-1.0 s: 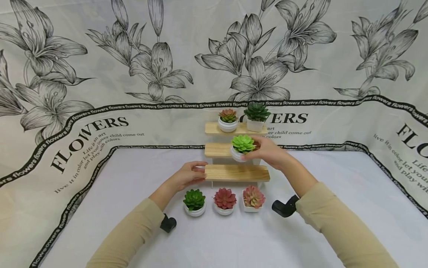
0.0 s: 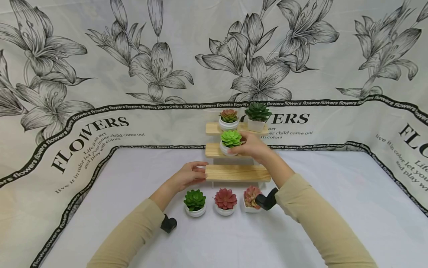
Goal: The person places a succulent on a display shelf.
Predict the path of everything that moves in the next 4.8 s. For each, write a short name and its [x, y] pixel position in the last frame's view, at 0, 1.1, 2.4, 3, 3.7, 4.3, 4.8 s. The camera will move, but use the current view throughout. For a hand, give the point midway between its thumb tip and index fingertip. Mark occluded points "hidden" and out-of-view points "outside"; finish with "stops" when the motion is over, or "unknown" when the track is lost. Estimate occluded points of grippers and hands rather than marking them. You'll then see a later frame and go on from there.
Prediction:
right hand: [236, 144] [233, 144] [245, 144] [257, 153] [265, 166] [268, 178] [265, 188]

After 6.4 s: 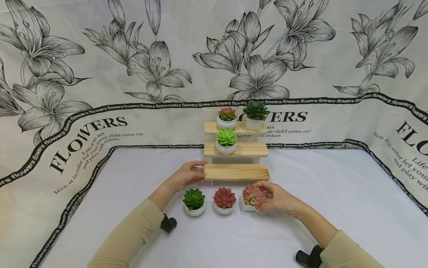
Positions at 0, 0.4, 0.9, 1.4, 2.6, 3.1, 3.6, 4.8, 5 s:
pink-yellow succulent in square white pot: [253, 197] [254, 195] [256, 192] [258, 189] [260, 178] [261, 169] [260, 160] [255, 147] [254, 144]
right hand: [260, 199] [262, 197] [264, 193] [266, 188] [268, 177] [269, 169] [268, 160] [263, 147] [262, 145]

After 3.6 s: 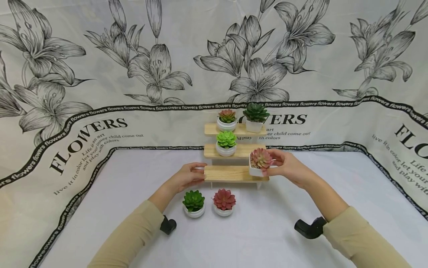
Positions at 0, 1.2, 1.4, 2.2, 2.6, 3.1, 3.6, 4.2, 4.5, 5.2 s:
pink-yellow succulent in square white pot: [259, 162] [254, 148] [254, 146] [252, 142] stops
right hand: [268, 162] [262, 149] [262, 147] [261, 142] [261, 141] [263, 141] [269, 147] [270, 159] [267, 169] [254, 187]

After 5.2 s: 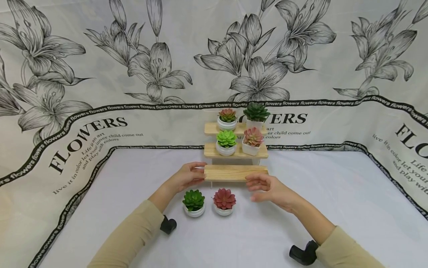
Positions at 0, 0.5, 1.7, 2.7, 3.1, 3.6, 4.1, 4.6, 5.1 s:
red succulent in round white pot: [224, 202] [224, 202] [224, 201] [224, 200] [226, 195] [225, 186] [225, 177] [225, 170] [224, 168]
right hand: [254, 187] [245, 194] [231, 202] [231, 200] [232, 195] [232, 185] [232, 177] [232, 170] [233, 167]

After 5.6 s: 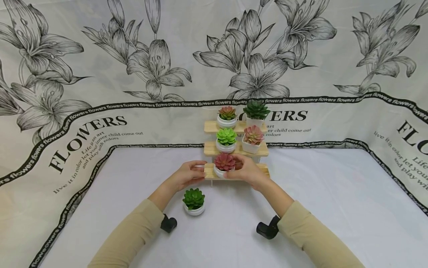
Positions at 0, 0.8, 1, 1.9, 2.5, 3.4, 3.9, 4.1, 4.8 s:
right hand: [232, 165] [240, 166] [243, 168] [241, 183] [231, 190] [212, 198] [202, 200] [201, 201] [204, 200]

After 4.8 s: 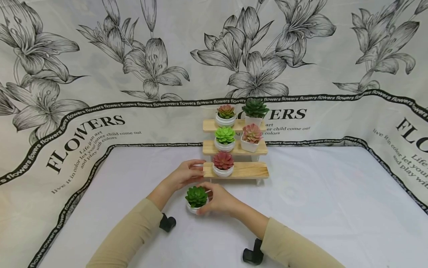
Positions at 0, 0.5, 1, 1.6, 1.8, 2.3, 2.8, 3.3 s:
green succulent in round white pot: [197, 199] [205, 201] [215, 198] [229, 192] [234, 190] [242, 182] [248, 172] [249, 166]
right hand: [203, 199] [211, 200] [221, 197] [234, 191] [240, 188] [248, 180] [254, 171] [254, 165]

